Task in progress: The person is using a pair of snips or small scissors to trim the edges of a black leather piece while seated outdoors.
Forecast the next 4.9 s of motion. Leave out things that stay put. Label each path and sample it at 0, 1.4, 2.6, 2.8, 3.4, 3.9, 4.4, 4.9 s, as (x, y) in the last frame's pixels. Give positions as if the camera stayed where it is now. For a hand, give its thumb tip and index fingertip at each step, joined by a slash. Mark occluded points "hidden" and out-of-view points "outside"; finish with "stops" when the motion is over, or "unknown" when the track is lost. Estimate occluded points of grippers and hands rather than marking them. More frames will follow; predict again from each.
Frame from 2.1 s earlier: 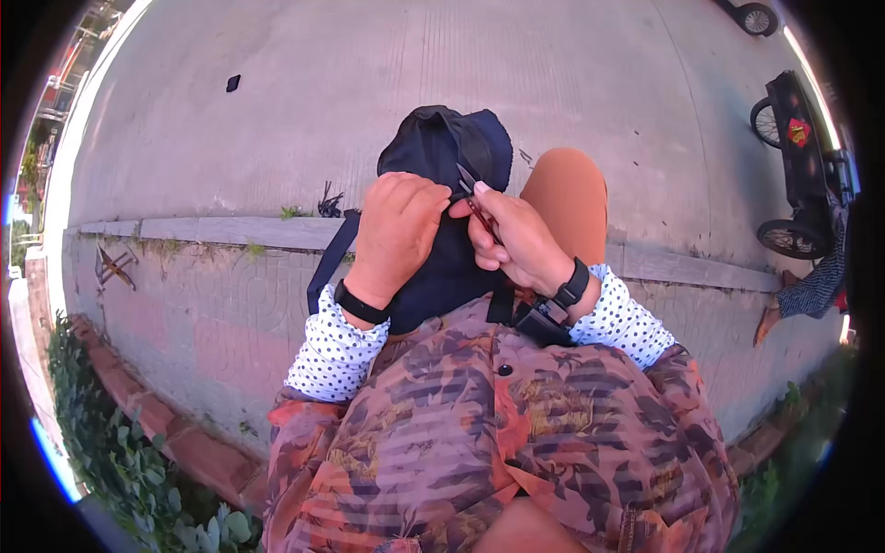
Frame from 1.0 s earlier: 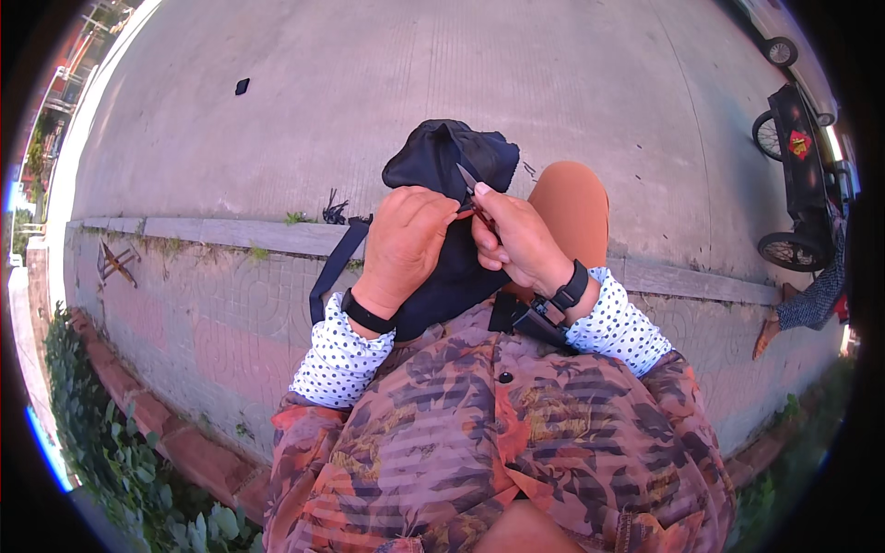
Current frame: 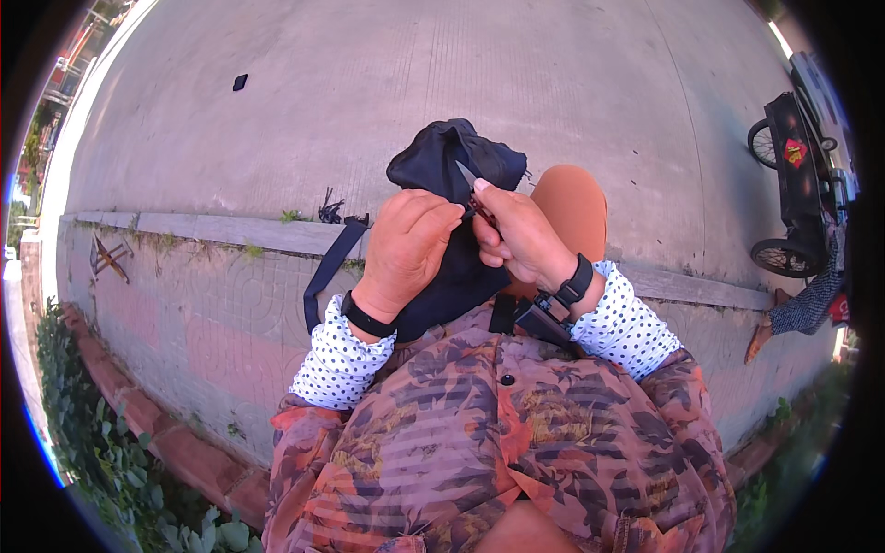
small thread snips: (474, 195) (474, 180) (473, 174) (476, 172) (483, 185) stops
left hand: (450, 220)/(457, 209) (458, 239)/(468, 227) (449, 223)/(451, 213) (446, 222)/(448, 214) (441, 229)/(443, 222) (439, 234)/(442, 225) stops
right hand: (484, 183)/(476, 218) (484, 172)/(471, 205) (485, 167)/(460, 199) (485, 162)/(473, 196) (495, 176)/(472, 203) (501, 182)/(474, 211) (502, 187)/(472, 211) (497, 183)/(467, 209)

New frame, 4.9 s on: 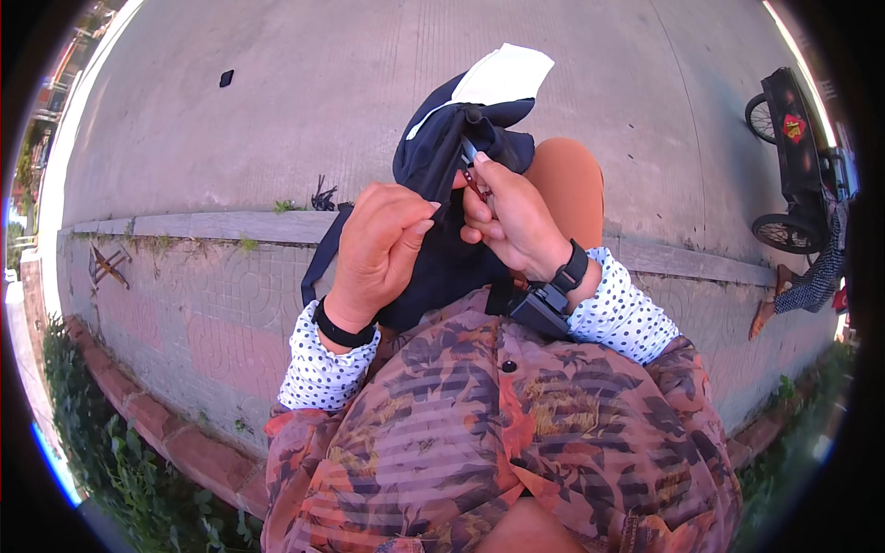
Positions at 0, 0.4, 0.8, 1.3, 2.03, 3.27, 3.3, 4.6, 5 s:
small thread snips: (472, 166) (470, 163) (503, 186) (496, 185) (504, 133) (445, 119) (443, 118) (437, 214) (434, 203)
navy garment with white panel: (447, 239) (445, 239) (456, 215) (453, 221) (446, 204) (440, 226) (439, 226) (460, 181) (460, 180)
left hand: (425, 220)/(427, 210) (424, 219)/(426, 208) (441, 251)/(441, 236) (441, 169)/(435, 151) (383, 136)/(390, 132) (391, 169)/(401, 160) (397, 170)/(405, 162) (390, 161)/(396, 174) (391, 158)/(396, 171)
right hand: (485, 159)/(455, 187) (483, 156)/(457, 183) (512, 181)/(489, 213) (477, 205)/(482, 196) (494, 146)/(498, 134) (440, 143)/(444, 143) (438, 141)/(443, 142) (445, 209)/(426, 238) (444, 201)/(421, 227)

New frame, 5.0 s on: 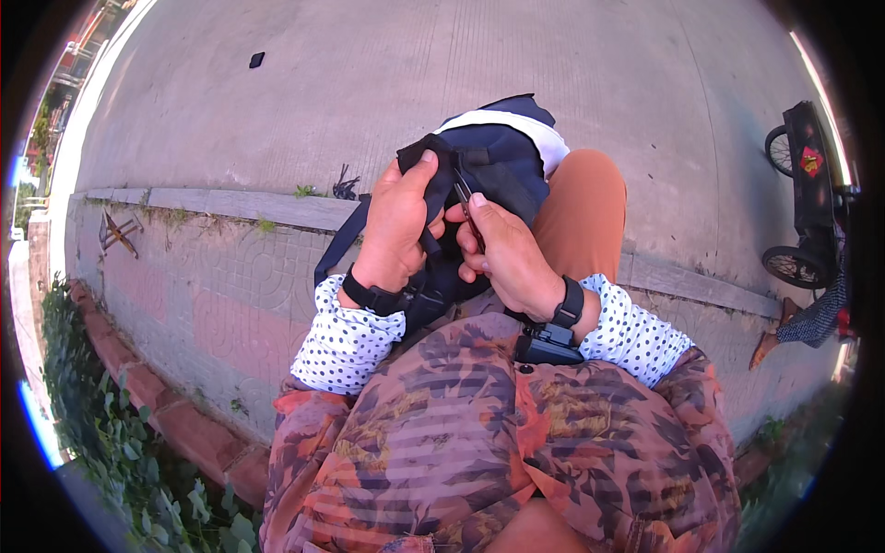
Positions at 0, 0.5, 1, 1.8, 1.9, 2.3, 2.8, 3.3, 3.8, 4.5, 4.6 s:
small thread snips: (467, 199) (464, 178) (459, 177) (454, 167) (456, 165) (460, 184) (453, 161) (449, 157) (447, 151) (564, 138) (555, 141)
navy garment with white panel: (495, 180) (490, 166) (490, 165) (491, 161) (493, 161) (493, 165) (498, 157) (499, 151) (496, 150) (475, 210) (473, 210)
black leather piece: (427, 169) (427, 167) (428, 169) (432, 176) (432, 177) (428, 177) (430, 182) (426, 186) (435, 197) (379, 210) (385, 211)
left hand: (431, 150)/(434, 164) (427, 154)/(438, 160) (420, 157)/(431, 165) (426, 161)/(444, 181) (425, 160)/(444, 181) (415, 164)/(427, 174) (414, 162)/(446, 178) (410, 166)/(439, 173) (423, 176)/(445, 178) (382, 200)/(385, 204) (395, 208)/(396, 210)
right hand: (478, 198)/(451, 222) (476, 184)/(455, 205) (471, 180)/(452, 198) (466, 170)/(448, 197) (467, 169)/(449, 195) (473, 184)/(452, 207) (463, 162)/(443, 190) (465, 155)/(444, 180) (462, 155)/(446, 180) (541, 149)/(544, 145) (536, 150)/(537, 148)

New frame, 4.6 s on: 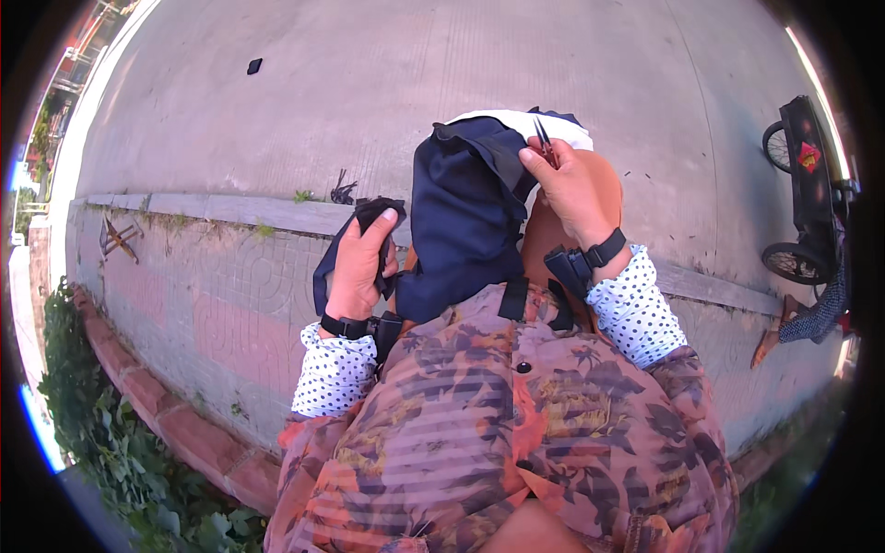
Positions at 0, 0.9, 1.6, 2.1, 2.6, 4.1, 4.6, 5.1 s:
small thread snips: (545, 144) (556, 147) (556, 132) (584, 151) (562, 172) (518, 146) (726, 86) (687, 231)
navy garment with white panel: (465, 214) (459, 213) (455, 211) (459, 215) (445, 222) (455, 213) (466, 113) (517, 237)
black leather piece: (378, 217) (373, 219) (364, 215) (372, 223) (350, 217) (426, 276) (256, 179) (295, 200)
left hand: (387, 214)/(389, 216) (393, 217)/(390, 220) (382, 213)/(382, 214) (392, 222)/(393, 222) (369, 216)/(364, 214) (423, 293)/(430, 270) (285, 177)/(276, 161) (304, 177)/(304, 167)
right hand: (525, 154)/(527, 151) (526, 155)/(551, 128) (544, 141)/(538, 151) (570, 168)/(565, 168) (542, 187)/(533, 171) (512, 157)/(509, 155) (704, 100)/(697, 86) (673, 246)/(670, 241)

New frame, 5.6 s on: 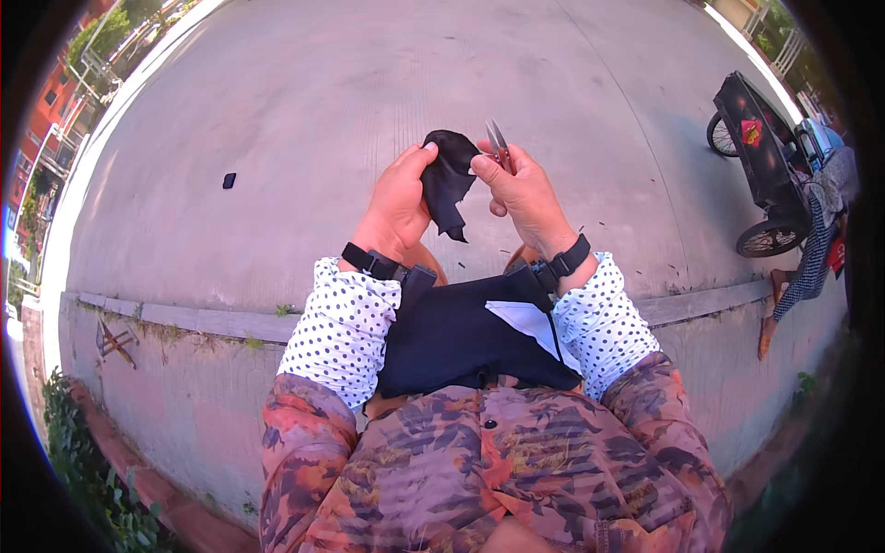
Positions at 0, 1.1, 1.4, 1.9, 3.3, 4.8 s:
small thread snips: (501, 149) (516, 126) (520, 122) (512, 123) (474, 143) (529, 123)
black leather piece: (448, 177) (463, 172) (466, 160) (467, 160) (437, 173) (468, 150)
left hand: (428, 142)/(447, 141) (429, 155)/(431, 156) (427, 154)/(428, 158) (422, 150)/(431, 153) (411, 141)/(417, 147) (436, 160)/(436, 156)
right hand: (480, 156)/(480, 160) (505, 127)/(498, 134) (510, 122)/(506, 130) (500, 123)/(496, 132) (461, 154)/(464, 161) (512, 126)/(509, 132)

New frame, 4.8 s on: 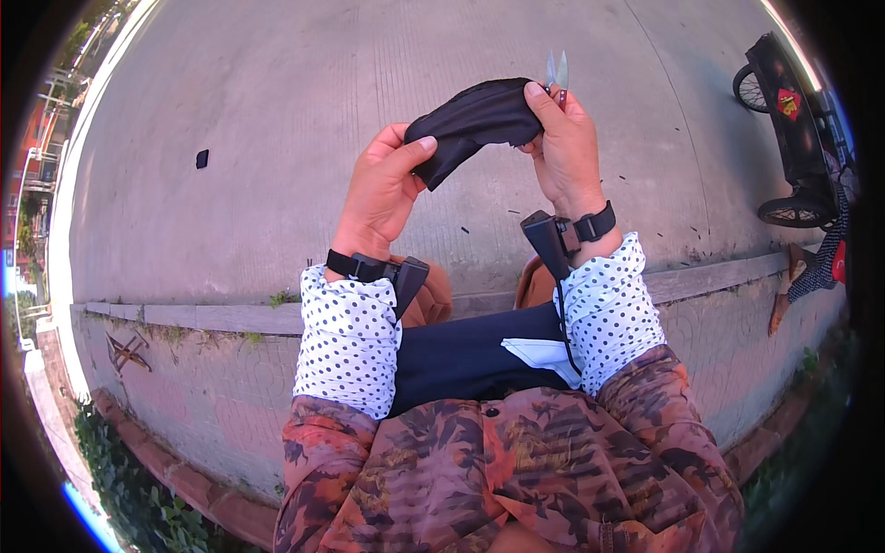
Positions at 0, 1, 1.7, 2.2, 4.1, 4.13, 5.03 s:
small thread snips: (557, 83) (518, 89) (528, 87) (520, 86) (474, 113) (473, 113) (467, 147)
black leather piece: (473, 122) (445, 138) (442, 133) (440, 131) (444, 172) (443, 172) (399, 147)
left hand: (429, 139)/(429, 132) (414, 133)/(409, 126) (388, 122)/(384, 119) (404, 130)/(402, 134) (433, 136)/(431, 133) (436, 138)/(435, 135) (375, 119)/(380, 116)
right hand: (533, 86)/(528, 93) (503, 110)/(495, 105) (511, 99)/(502, 99) (507, 98)/(498, 101) (461, 132)/(463, 142) (462, 131)/(464, 141) (478, 126)/(455, 165)

